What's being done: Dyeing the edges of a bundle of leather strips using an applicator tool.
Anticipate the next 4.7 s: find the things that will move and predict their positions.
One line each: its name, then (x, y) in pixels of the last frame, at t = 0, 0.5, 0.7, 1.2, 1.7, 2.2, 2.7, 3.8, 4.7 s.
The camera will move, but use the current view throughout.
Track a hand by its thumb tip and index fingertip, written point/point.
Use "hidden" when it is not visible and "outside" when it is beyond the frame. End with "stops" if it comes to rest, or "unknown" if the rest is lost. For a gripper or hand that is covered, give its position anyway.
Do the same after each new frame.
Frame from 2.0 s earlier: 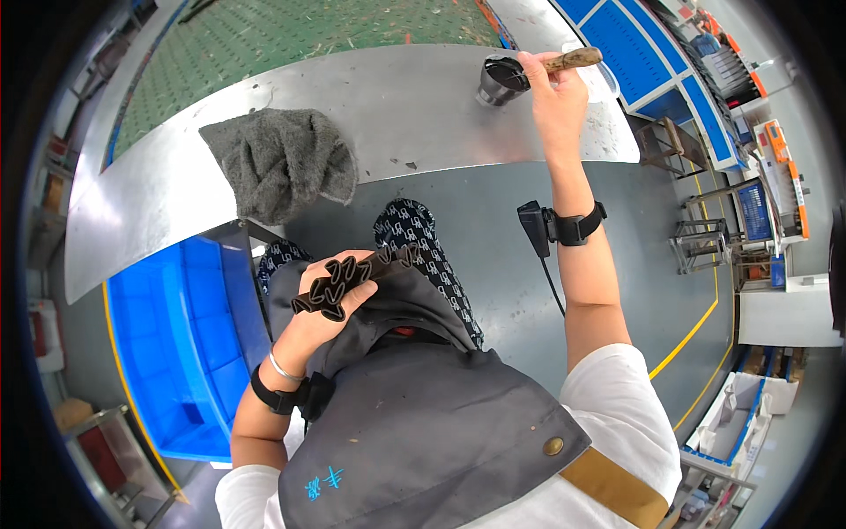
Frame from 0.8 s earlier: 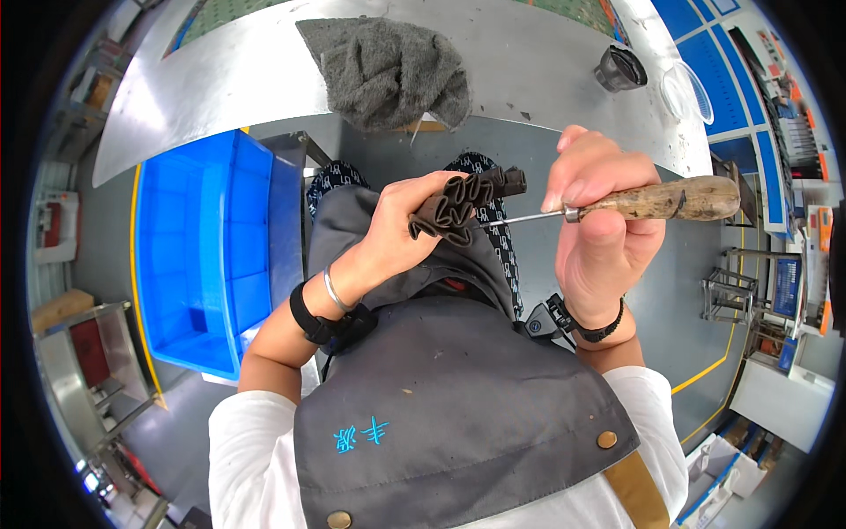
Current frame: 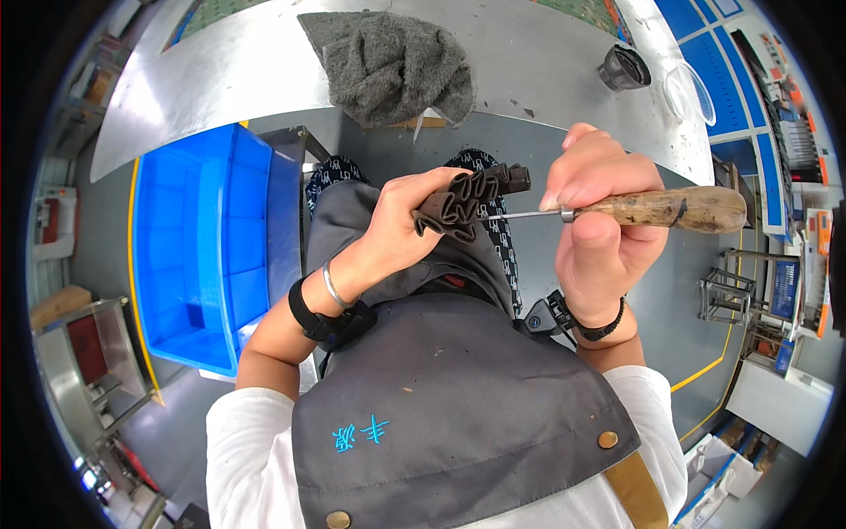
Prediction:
bundle of dark brown leather strips: (465, 201) (469, 203) (468, 198) (466, 197) (465, 194) (464, 192) (463, 190) (438, 192) (459, 191)
wooden-handled dye applicator awl: (624, 209) (620, 250) (621, 250) (619, 226) (618, 246) (616, 246) (624, 234) (714, 107) (708, 104)
left hand: (444, 209)/(469, 177) (456, 212)/(472, 177) (451, 206)/(469, 173) (450, 206)/(467, 173) (446, 208)/(465, 173) (443, 206)/(464, 171) (447, 202)/(460, 172) (437, 201)/(448, 173) (449, 198)/(457, 171)
right hand: (542, 234)/(571, 200) (518, 259)/(553, 221) (523, 270)/(556, 227) (517, 246)/(557, 210) (528, 245)/(560, 219) (530, 248)/(561, 215) (520, 237)/(562, 208) (692, 80)/(684, 85) (699, 84)/(683, 85)

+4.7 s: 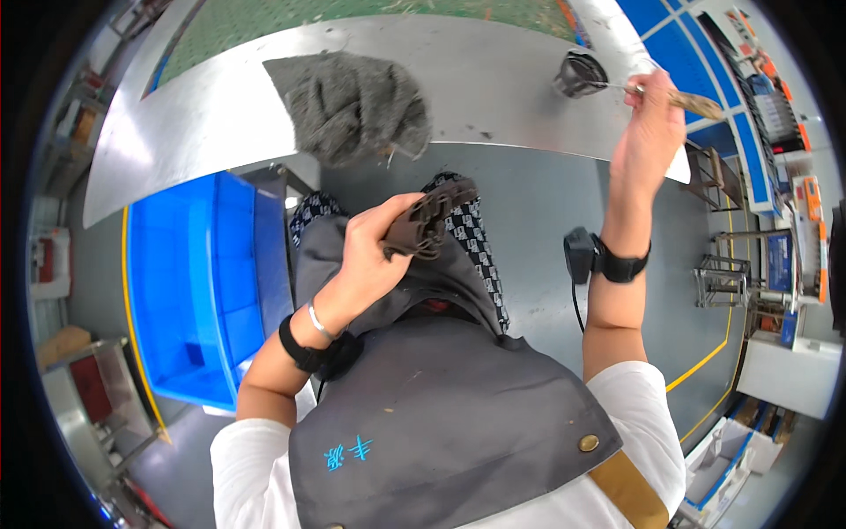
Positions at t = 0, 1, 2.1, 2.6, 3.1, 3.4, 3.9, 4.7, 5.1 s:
bundle of dark brown leather strips: (427, 221) (430, 224) (435, 223) (434, 220) (435, 214) (438, 220) (438, 222) (420, 220) (408, 217)
wooden-handled dye applicator awl: (668, 97) (561, 212) (562, 239) (566, 235) (570, 258) (576, 217) (572, 233) (663, 110) (633, 69)
right hand: (656, 77)/(640, 81) (499, 232)/(516, 205) (473, 268)/(499, 238) (475, 254)/(506, 225) (481, 284)/(515, 239) (501, 237)/(529, 205) (480, 253)/(510, 228) (649, 88)/(636, 91) (603, 55)/(610, 69)

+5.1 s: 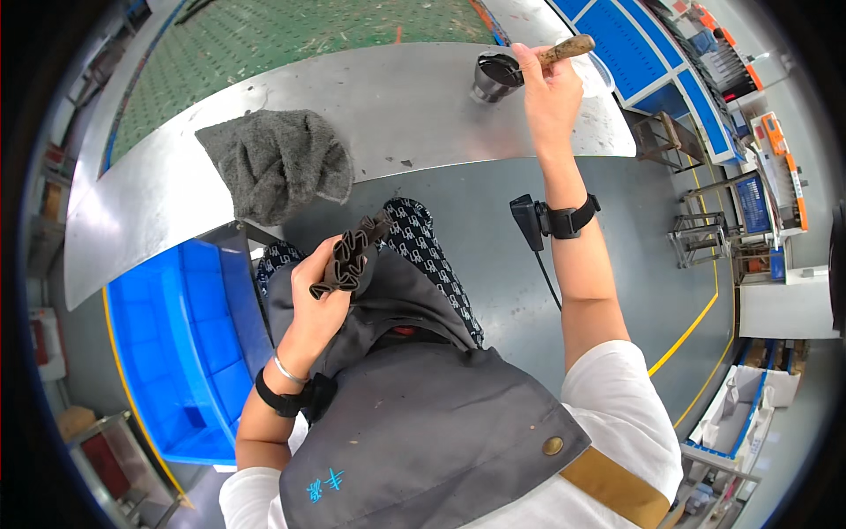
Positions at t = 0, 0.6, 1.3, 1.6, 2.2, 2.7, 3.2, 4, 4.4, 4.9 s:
bundle of dark brown leather strips: (353, 255) (360, 242) (363, 246) (364, 245) (368, 246) (368, 247) (363, 245) (373, 294) (371, 298) (383, 291)
wooden-handled dye applicator awl: (550, 54) (560, 113) (454, 233) (457, 235) (466, 239) (467, 247) (458, 234) (362, 208) (360, 219) (357, 248)
left hand: (352, 264)/(353, 240) (360, 256)/(356, 231) (358, 266)/(358, 235) (357, 270)/(357, 234) (360, 268)/(361, 236) (358, 272)/(360, 236) (359, 269)/(357, 238) (376, 350)/(396, 306) (371, 352)/(393, 312) (387, 342)/(403, 300)
right hand: (515, 48)/(526, 60) (552, 97)/(529, 108) (399, 261)/(411, 233) (392, 268)/(407, 242) (392, 274)/(410, 252) (389, 282)/(408, 258) (403, 273)/(416, 244) (338, 252)/(336, 232) (328, 273)/(333, 251) (332, 338)/(332, 257)

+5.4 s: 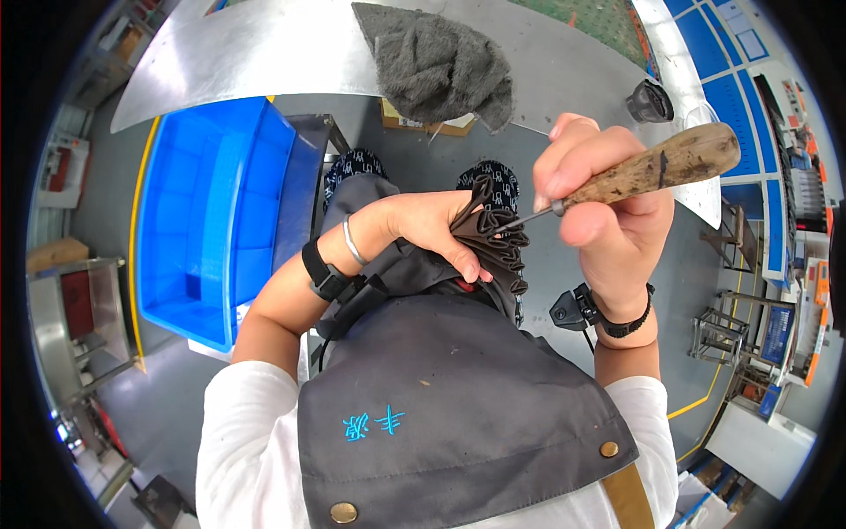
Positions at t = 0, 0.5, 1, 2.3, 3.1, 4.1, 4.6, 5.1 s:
bundle of dark brown leather strips: (489, 235) (435, 227) (400, 194) (310, 185) (405, 158) (405, 211) (417, 212) (464, 216)
wooden-handled dye applicator awl: (619, 183) (734, 131) (614, 179) (404, 215) (735, 196) (684, 109) (717, 149) (687, 172)
left hand: (472, 284)/(500, 253) (448, 267)/(460, 251) (449, 235)/(443, 231) (421, 202)/(408, 157) (456, 194)/(460, 170) (448, 229)/(454, 222) (467, 232)/(456, 224) (476, 242)/(476, 222)
right hand: (556, 226)/(562, 190) (711, 106)/(701, 109) (582, 158)/(589, 137) (363, 232)/(388, 197) (725, 158)/(710, 143) (662, 95)/(664, 108) (704, 123)/(695, 128) (683, 154)/(673, 157)

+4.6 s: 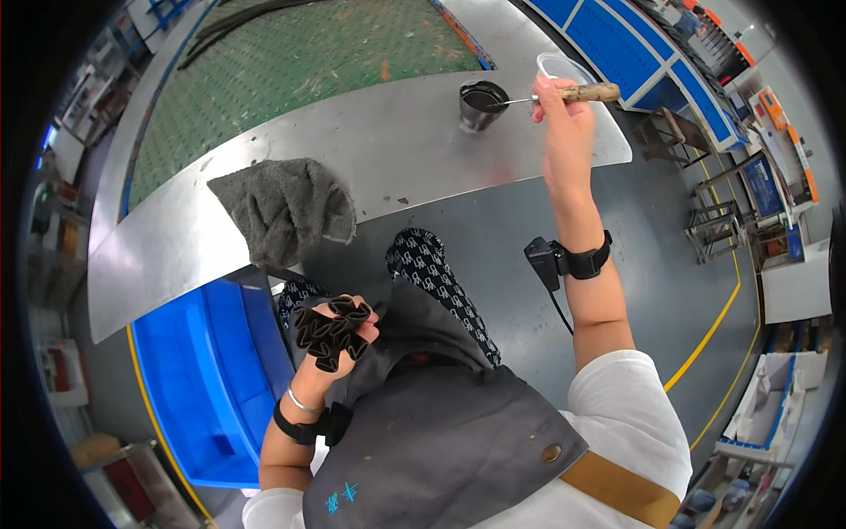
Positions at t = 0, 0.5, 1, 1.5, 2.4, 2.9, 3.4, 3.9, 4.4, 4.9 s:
bundle of dark brown leather strips: (332, 332) (370, 316) (388, 325) (401, 330) (402, 331) (407, 334) (404, 330) (408, 326) (412, 321) (380, 314)
wooden-handled dye applicator awl: (568, 95) (499, 176) (442, 237) (438, 248) (439, 247) (450, 257) (454, 256) (453, 249) (493, 268) (605, 91)
left hand: (378, 327)/(370, 323) (390, 331)/(381, 315) (397, 340)/(383, 326) (400, 342)/(398, 321) (399, 344)/(405, 311) (401, 345)/(411, 314) (399, 342)/(408, 311) (404, 340)/(410, 316) (415, 334)/(413, 322) (393, 326)/(383, 303)
right hand: (539, 81)/(535, 91) (481, 163)/(479, 171) (418, 231)/(422, 235) (386, 256)/(413, 256) (382, 259)/(410, 254) (391, 267)/(418, 260) (393, 269)/(420, 262) (396, 263)/(420, 255) (438, 279)/(463, 270) (566, 77)/(559, 84)

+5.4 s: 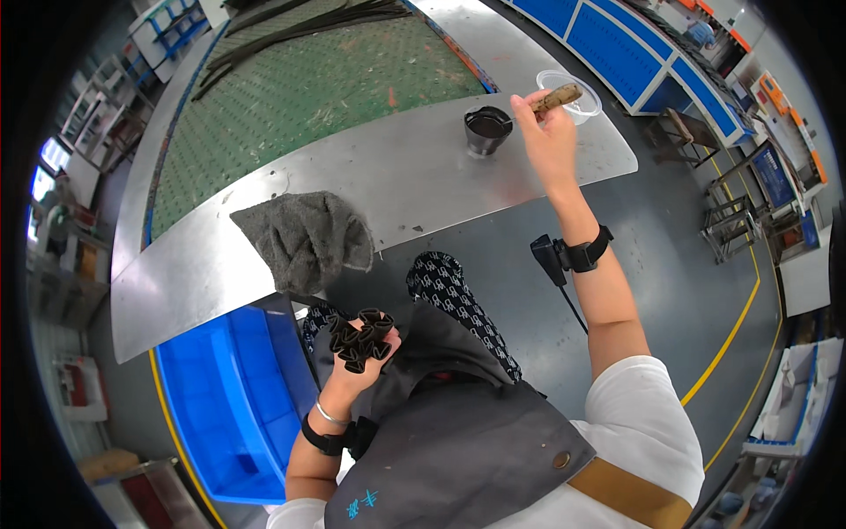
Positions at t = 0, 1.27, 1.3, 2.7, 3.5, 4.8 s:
bundle of dark brown leather strips: (361, 340) (388, 334) (389, 333) (398, 339) (401, 333) (405, 332)
wooden-handled dye applicator awl: (547, 102) (501, 262) (496, 267) (462, 280) (468, 278) (477, 305)
left hand: (396, 340)/(391, 332) (402, 352)/(398, 332) (401, 352)/(397, 332) (418, 353)/(405, 343) (411, 354)/(405, 341) (409, 352)/(405, 336)
right hand: (516, 100)/(524, 110) (473, 255)/(485, 256) (464, 265)/(479, 263) (410, 288)/(437, 282) (417, 290)/(441, 283) (417, 318)/(435, 311)

